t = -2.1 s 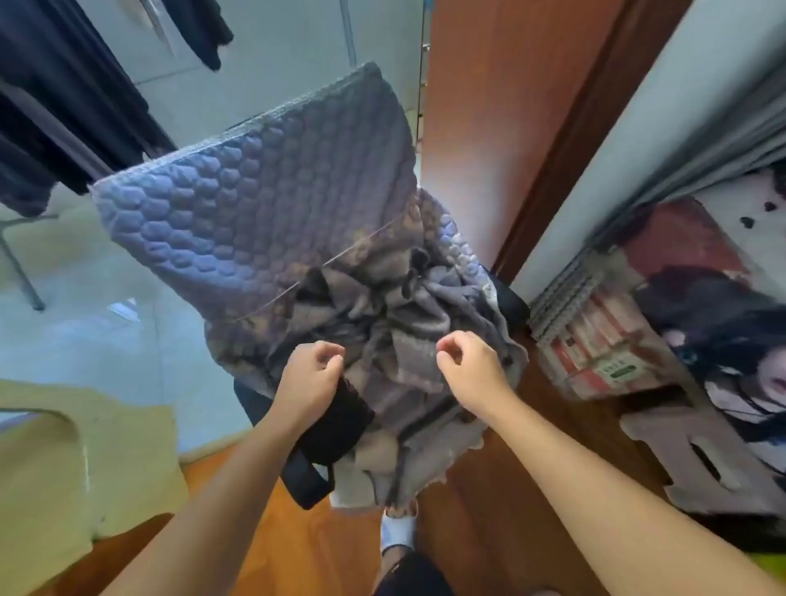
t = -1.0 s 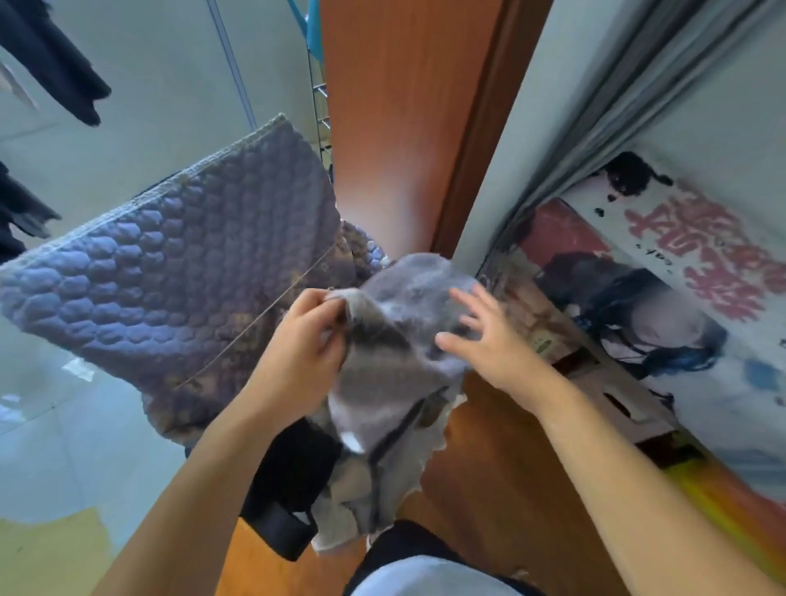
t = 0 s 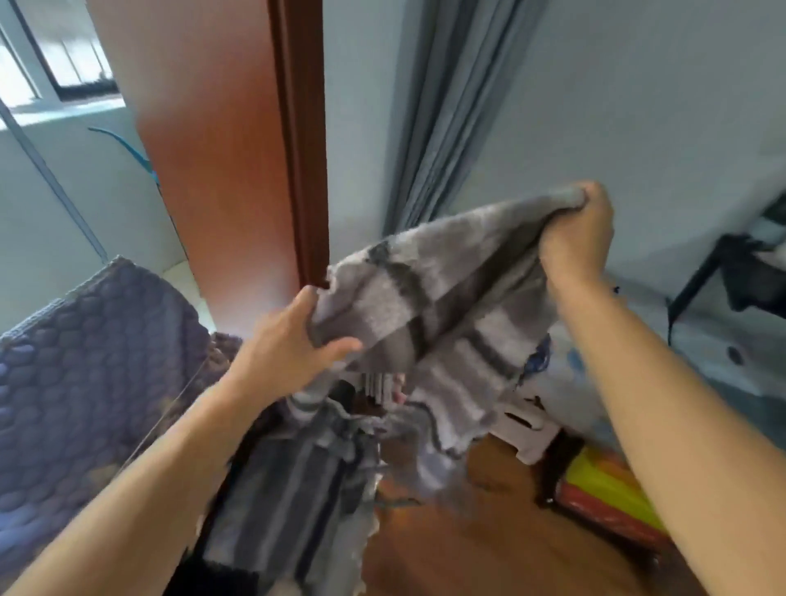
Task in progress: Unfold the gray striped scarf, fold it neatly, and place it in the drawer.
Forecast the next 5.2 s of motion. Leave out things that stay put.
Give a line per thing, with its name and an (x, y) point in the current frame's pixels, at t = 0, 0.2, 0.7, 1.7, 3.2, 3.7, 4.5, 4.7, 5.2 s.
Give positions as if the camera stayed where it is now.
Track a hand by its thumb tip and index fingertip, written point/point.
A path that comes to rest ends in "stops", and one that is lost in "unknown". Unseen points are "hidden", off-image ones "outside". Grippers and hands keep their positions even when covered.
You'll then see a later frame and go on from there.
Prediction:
gray striped scarf: (424, 326) (480, 264) outside (619, 317) (644, 312) (675, 307) (671, 198) (613, 251) (577, 302)
left hand: (353, 332)/(323, 319) (359, 214)/(359, 216) outside (564, 306)/(564, 303) (519, 313)/(504, 302) (537, 314)/(545, 312) (520, 153)/(537, 144) (473, 235)/(491, 223) (475, 271)/(469, 256)
right hand: (571, 207)/(555, 198) (725, 125)/(703, 119) outside (602, 359)/(621, 322) (683, 269)/(676, 268) (733, 243)/(721, 243) (758, 247)/(762, 227) (703, 323)/(696, 298) (613, 328)/(604, 313)

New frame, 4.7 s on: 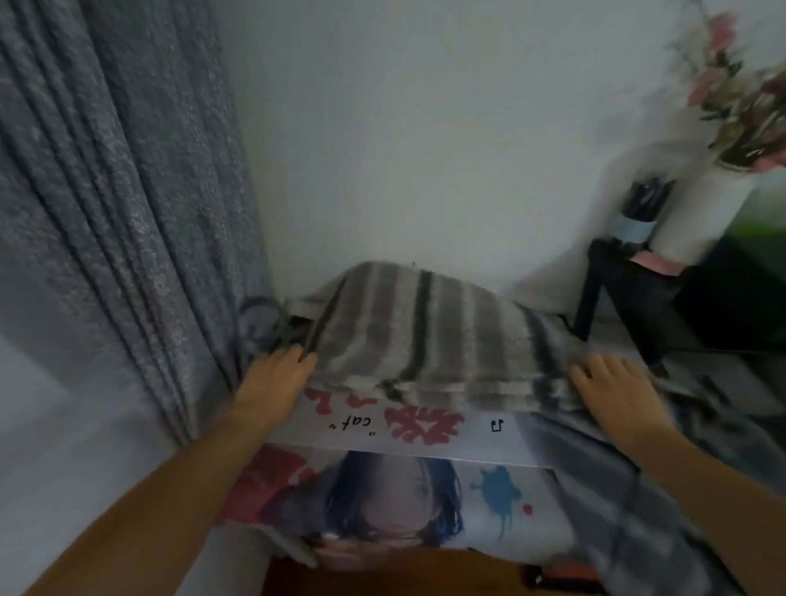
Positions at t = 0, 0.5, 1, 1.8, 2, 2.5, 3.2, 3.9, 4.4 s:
gray striped scarf: (473, 356) (462, 421) (436, 423) (477, 442) (507, 445) (552, 446) outside (673, 495) (770, 489)
left hand: (276, 405)/(295, 378) (320, 420)/(309, 394) (305, 450)/(299, 409) (611, 486)/(595, 451) (700, 516)/(687, 454) (495, 476)/(486, 453) outside outside outside
right hand: (621, 420)/(598, 382) (518, 452)/(501, 422) (478, 476)/(468, 441) (784, 497)/outside (742, 504)/(775, 510) (769, 497)/(784, 503) outside outside/(774, 451) outside

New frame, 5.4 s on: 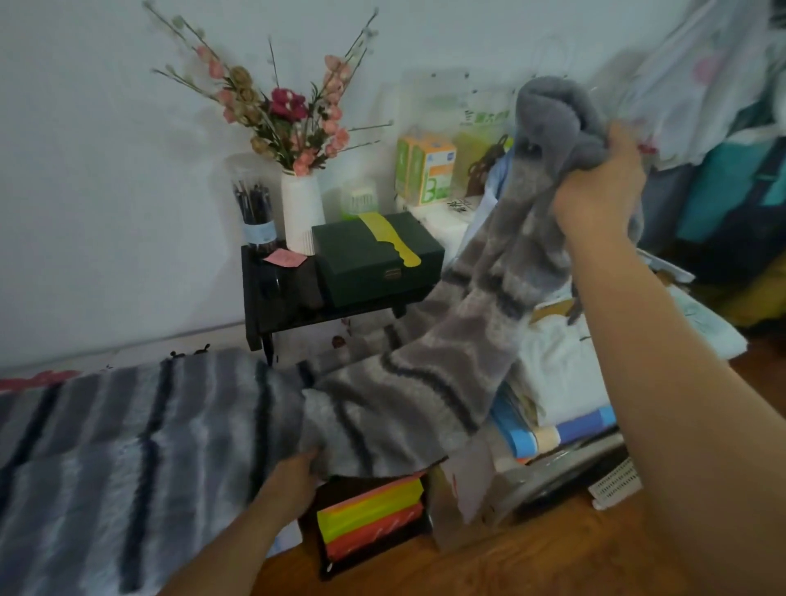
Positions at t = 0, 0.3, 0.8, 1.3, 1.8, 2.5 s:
gray striped scarf: (313, 412) (268, 427) (89, 493) (31, 503) (62, 493) (141, 451)
left hand: (326, 484)/(327, 472) (354, 449)/(360, 433) (52, 420)/(75, 419) outside (131, 492)/(139, 464) (208, 307)/(204, 317)
right hand: (586, 164)/(585, 140) (478, 159)/(476, 143) (53, 480)/(55, 420) (203, 466)/(208, 459) (275, 435)/(289, 423) (263, 456)/(256, 443)

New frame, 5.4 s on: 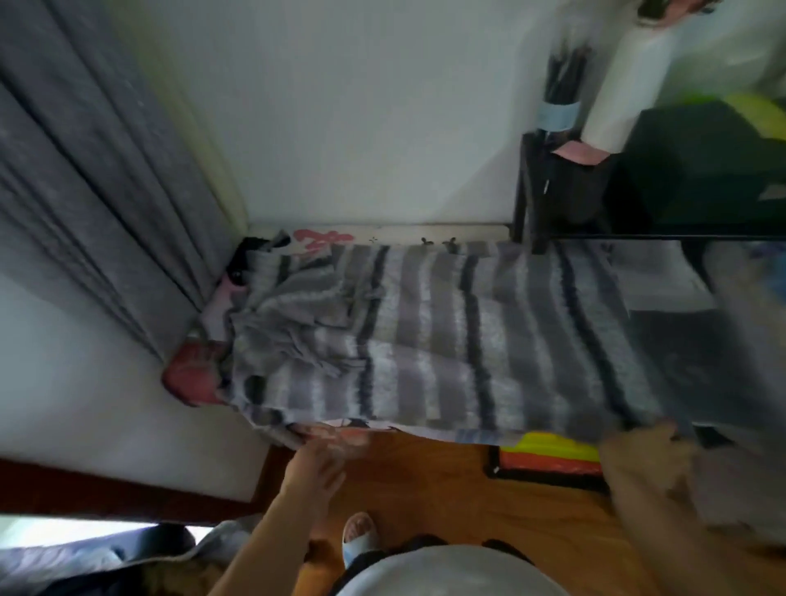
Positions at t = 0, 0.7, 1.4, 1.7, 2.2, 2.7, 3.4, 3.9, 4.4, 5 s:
gray striped scarf: (436, 338) (340, 328) (239, 327) (285, 334) (267, 343) (288, 349) (281, 343) (343, 343) (333, 329) (316, 332)
left hand: (329, 441)/(336, 442) (209, 408)/(223, 400) unknown
right hand: (597, 421)/(622, 428) (218, 363)/(237, 369) (237, 229)/(210, 225) (198, 402)/(192, 386) (230, 256)/(231, 268) (199, 408)/(189, 387) (173, 403)/(182, 383) (316, 407)/(338, 380) (397, 367)/(391, 356) (296, 429)/(314, 365)

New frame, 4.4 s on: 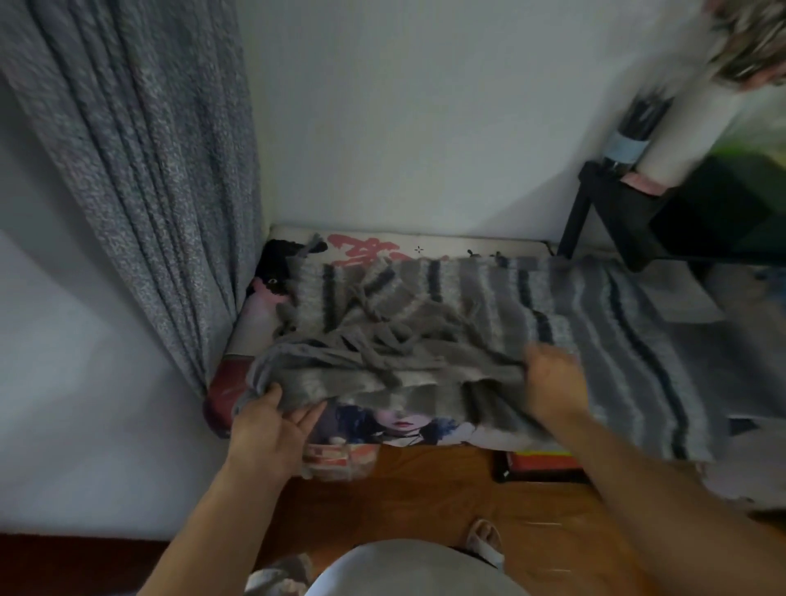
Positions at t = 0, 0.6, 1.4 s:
gray striped scarf: (485, 344) (494, 348) (556, 37)
left hand: (283, 381)/(289, 374) (303, 344)/(310, 337) outside
right hand: (532, 381)/(530, 370) (435, 452)/(451, 382) outside

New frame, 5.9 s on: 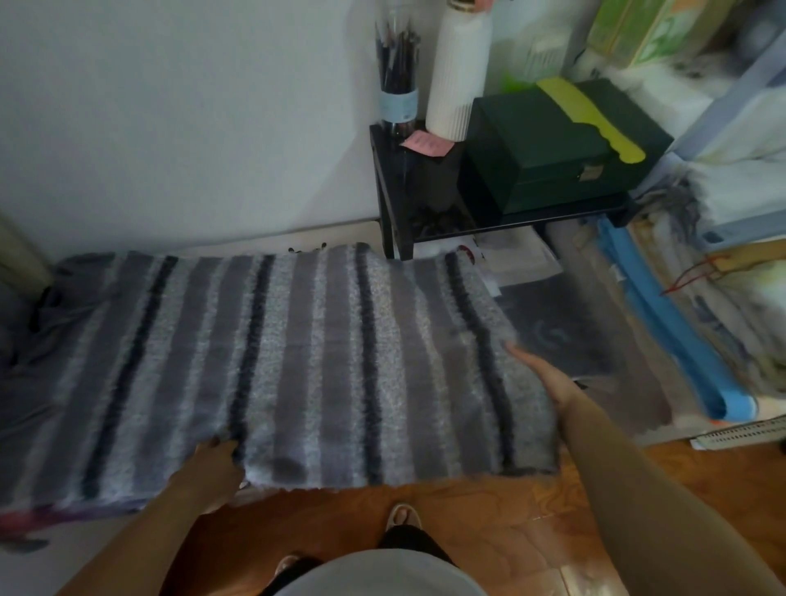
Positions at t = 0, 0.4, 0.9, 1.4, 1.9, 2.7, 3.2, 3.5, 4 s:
gray striped scarf: (289, 369) (281, 371) (292, 360) (305, 359) (319, 359) (288, 406) (356, 408) (353, 400) (331, 412)
left hand: (240, 467)/(235, 452) (240, 460)/(236, 439) (292, 432)/(291, 392) (301, 446)/(309, 400) (307, 468)/(300, 480) (460, 589)/(449, 498) (529, 523)/(522, 464) (539, 513)/(516, 447) (581, 462)/(480, 413)
right hand: (498, 349)/(482, 366) (515, 387)/(533, 390) (511, 299)/(515, 300) (539, 377)/(549, 401) (478, 440)/(484, 430) (574, 510)/(572, 512) (565, 401)/(559, 408) (554, 355)/(546, 356) (499, 364)/(499, 354)

